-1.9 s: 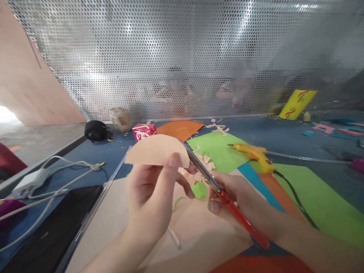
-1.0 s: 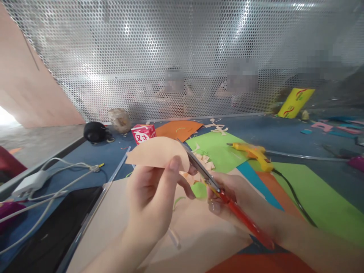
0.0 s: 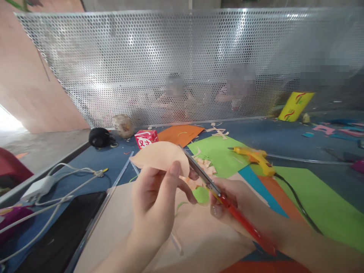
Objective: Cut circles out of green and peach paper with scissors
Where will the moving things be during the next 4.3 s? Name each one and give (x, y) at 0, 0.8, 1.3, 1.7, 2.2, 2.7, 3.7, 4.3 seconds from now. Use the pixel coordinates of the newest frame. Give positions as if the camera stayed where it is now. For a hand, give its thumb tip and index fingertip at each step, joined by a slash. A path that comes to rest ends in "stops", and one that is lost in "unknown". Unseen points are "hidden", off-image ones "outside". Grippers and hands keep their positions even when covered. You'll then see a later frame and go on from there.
peach paper semicircle: (161, 156) (166, 159) (165, 155) (166, 156) (167, 156) (164, 156) (166, 157) (168, 157)
right hand: (199, 210)/(221, 208) (199, 209)/(216, 209) (206, 211)/(216, 207) (206, 210)/(215, 207) (202, 210)/(217, 208) stops

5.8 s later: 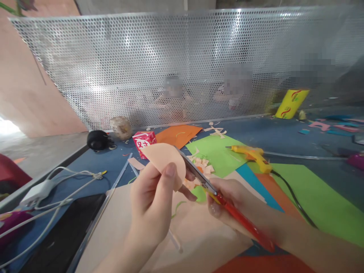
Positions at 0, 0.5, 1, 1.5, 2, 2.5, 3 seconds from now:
peach paper semicircle: (166, 159) (166, 159) (168, 162) (167, 163) (167, 170) (166, 170) (169, 172)
left hand: (171, 164)/(184, 181) (172, 163)/(185, 174) (174, 165)/(190, 172) (169, 162)/(186, 179) (171, 160)/(183, 186) (169, 160)/(176, 192) (173, 163)/(176, 198)

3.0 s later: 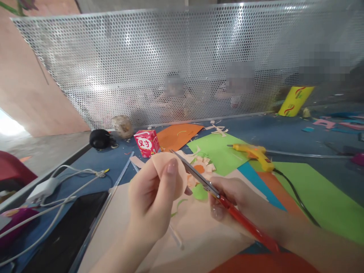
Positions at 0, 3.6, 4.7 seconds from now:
peach paper semicircle: (171, 170) hidden (174, 195)
red and yellow scissors: (220, 198) (225, 190) (228, 193)
right hand: (200, 213)/(221, 208) (209, 205)/(224, 200) (212, 207)/(229, 202)

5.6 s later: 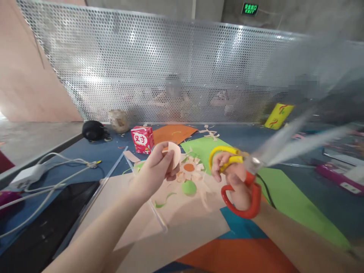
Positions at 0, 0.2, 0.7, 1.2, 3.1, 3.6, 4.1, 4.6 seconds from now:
peach paper semicircle: (172, 155) (177, 157) (190, 168) (190, 168) (186, 167) (190, 164) (188, 158) (190, 163)
red and yellow scissors: (249, 166) (271, 163) (211, 159) (211, 156) (207, 153) (213, 154) (214, 155) (209, 155)
left hand: (178, 147)/(174, 156) (182, 149)/(178, 159) (193, 175)/(190, 156) (188, 162)/(189, 165) unknown
right hand: (230, 170)/(227, 169) (226, 162)/(234, 160) (192, 170)/(202, 167) (191, 172)/(204, 164) (195, 154)/(192, 156) (197, 156)/(200, 159) (197, 163)/(205, 159) (194, 165)/(204, 159)

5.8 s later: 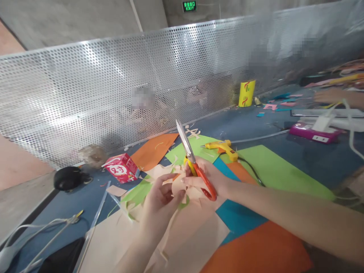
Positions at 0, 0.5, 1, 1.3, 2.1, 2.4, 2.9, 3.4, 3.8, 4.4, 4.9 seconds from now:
peach paper semicircle: (179, 185) (176, 185) (171, 176) (170, 176) (175, 172) (175, 175) (173, 181) (135, 169) (126, 167) (140, 165) (130, 175)
red and yellow scissors: (193, 163) (196, 160) (198, 158) (205, 155) (200, 161) (200, 162) (199, 167) (196, 180) (192, 190) stops
left hand: (188, 188)/(177, 177) (183, 186)/(178, 185) (165, 176)/(159, 174) (179, 183)/(173, 178) (179, 185)/(180, 193) (177, 187)/(178, 195) (172, 183)/(172, 198) (148, 175)/(147, 183) (147, 178)/(142, 182) (150, 179)/(152, 185) (150, 178)/(151, 183)
right hand: (178, 185)/(187, 171) (179, 183)/(189, 171) (180, 182)/(191, 168) (180, 180)/(191, 169) (180, 185)/(188, 176) (177, 193)/(189, 176) (180, 199)/(189, 181) (179, 203)/(190, 184) (179, 215)/(189, 195) (180, 211)/(192, 196) (179, 212)/(193, 197)

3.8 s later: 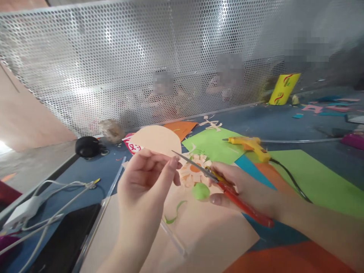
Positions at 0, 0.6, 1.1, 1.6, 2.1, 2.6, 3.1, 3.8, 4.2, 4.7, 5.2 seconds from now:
peach paper semicircle: (156, 141) (170, 142) (159, 150) (159, 151) (157, 151) (157, 161) (159, 165) (160, 169) (158, 166) (164, 169) (177, 168)
red and yellow scissors: (220, 181) (219, 182) (219, 182) (220, 184) (220, 184) (222, 186) (226, 190) (227, 189) (227, 189) (226, 187) (225, 184)
left hand: (176, 158)/(172, 161) (179, 160)/(183, 166) (179, 158)/(181, 165) (181, 160)/(184, 167) (180, 157)/(184, 166) (183, 160)/(190, 173) (185, 162)/(194, 167) (182, 165)/(193, 168) (179, 154)/(182, 163) (185, 165)/(192, 169) (190, 167)/(196, 185)
right hand: (203, 205)/(214, 186) (203, 201)/(218, 188) (202, 202)/(218, 189) (202, 204)/(219, 191) (204, 201)/(219, 193) (202, 205)/(217, 192) (205, 204)/(219, 197) (206, 203)/(219, 194) (206, 202)/(220, 196) (204, 203)/(220, 194) (204, 196)/(219, 193)

